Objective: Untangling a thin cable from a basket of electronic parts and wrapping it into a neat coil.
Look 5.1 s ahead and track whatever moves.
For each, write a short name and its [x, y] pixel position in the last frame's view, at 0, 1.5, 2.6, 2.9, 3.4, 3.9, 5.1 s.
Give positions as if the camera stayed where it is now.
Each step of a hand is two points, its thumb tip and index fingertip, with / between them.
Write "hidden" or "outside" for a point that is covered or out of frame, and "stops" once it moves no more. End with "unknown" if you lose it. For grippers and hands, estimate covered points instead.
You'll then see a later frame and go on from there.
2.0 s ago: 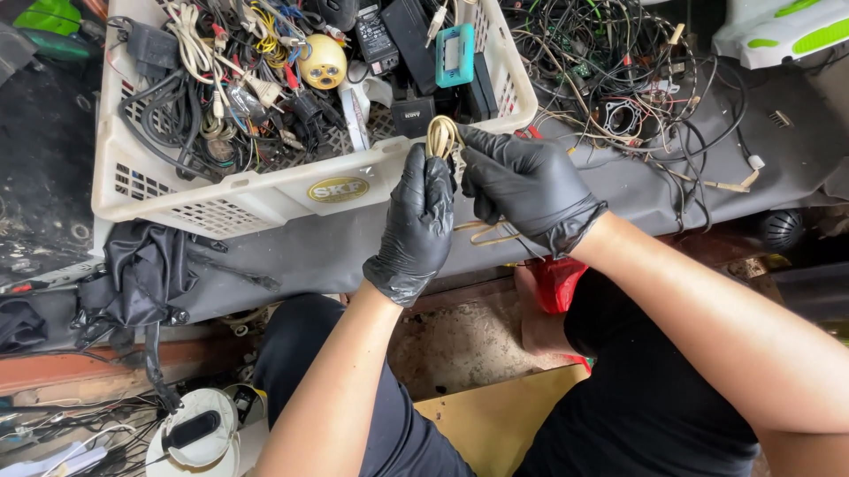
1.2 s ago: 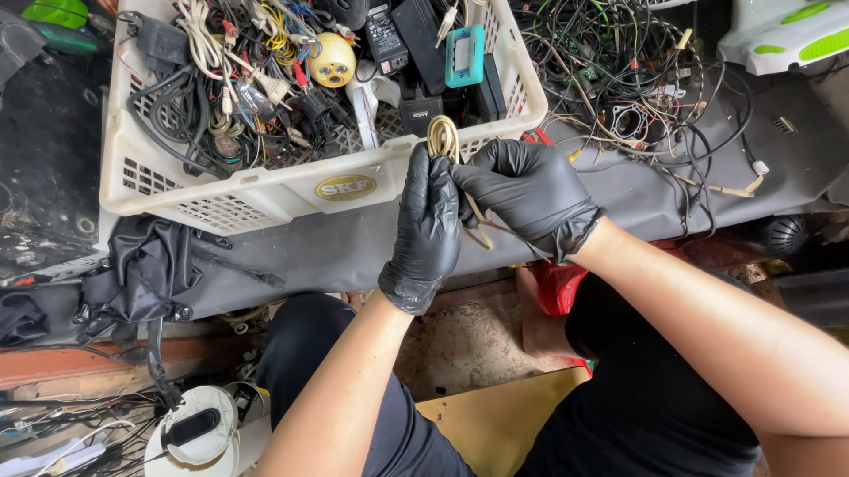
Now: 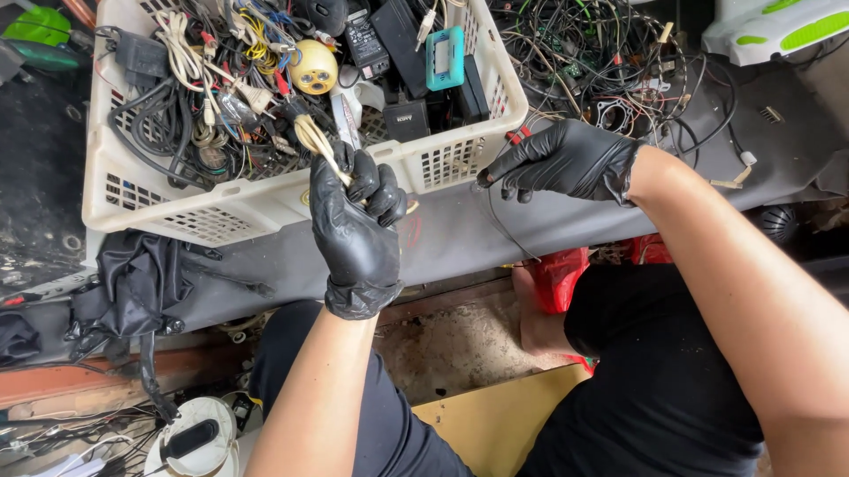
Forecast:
thin cream-colored cable: [322, 150] [405, 177] [381, 165] [400, 162] [377, 160] [385, 169] [473, 195]
left hand: [333, 160]/[350, 175] [413, 187]/[426, 211] [390, 173]/[402, 196] [399, 175]/[418, 193] [417, 182]/[417, 171] [404, 176]/[415, 194] [476, 188]/[473, 223]
right hand: [502, 186]/[490, 174] [468, 191]/[459, 197] [560, 174]/[576, 163] [559, 138]/[572, 134] [440, 196]/[434, 204] [456, 220]/[468, 217] [473, 180]/[470, 170]

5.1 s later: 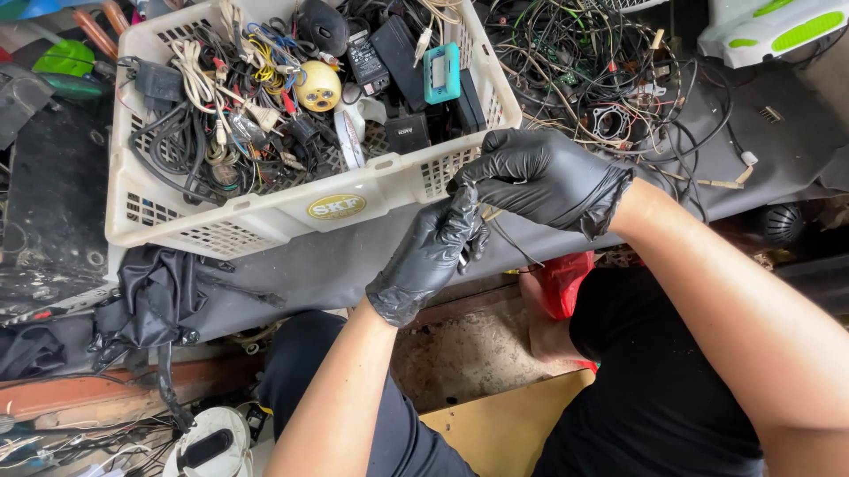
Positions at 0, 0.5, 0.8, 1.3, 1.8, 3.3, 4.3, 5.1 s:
thin cream-colored cable: [468, 201] [458, 181] [453, 174] [444, 172] [433, 169] [334, 164] [455, 209] [426, 174]
left hand: [472, 194]/[471, 228] [448, 178]/[459, 219] [443, 181]/[447, 216] [437, 180]/[447, 182] [422, 186]/[430, 184] [348, 165]/[366, 190] [469, 196]/[465, 213] [420, 175]/[415, 222]
right hand: [467, 186]/[464, 177] [462, 161]/[455, 146] [465, 149]/[461, 137] [445, 162]/[455, 190] [442, 170]/[443, 176] [436, 266]/[432, 259] [462, 194]/[435, 161] [443, 177]/[444, 173]

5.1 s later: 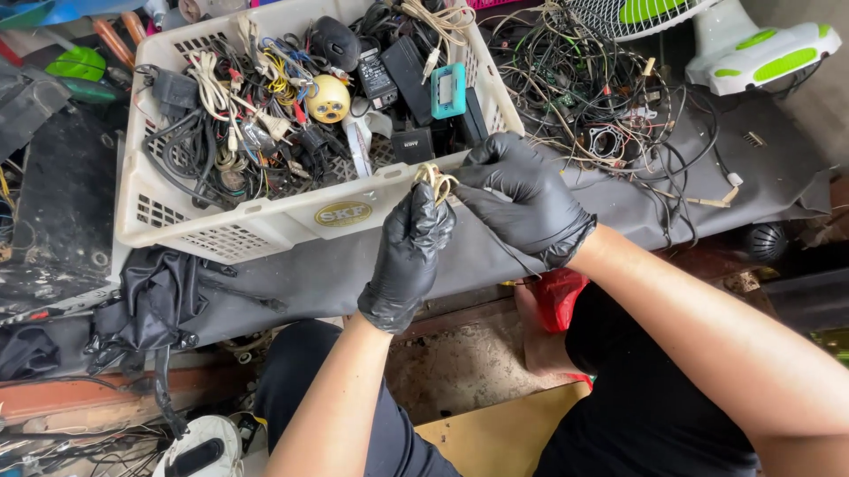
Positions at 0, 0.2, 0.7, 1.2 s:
thin cream-colored cable: [435, 183] [426, 180] [441, 183] [467, 222]
left hand: [429, 184]/[423, 228] [421, 182]/[428, 209] [440, 179]/[447, 201] [469, 209]/[462, 240]
right hand: [451, 185]/[453, 182] [441, 197]/[447, 193] [440, 211]/[452, 211] [459, 191]/[460, 194]

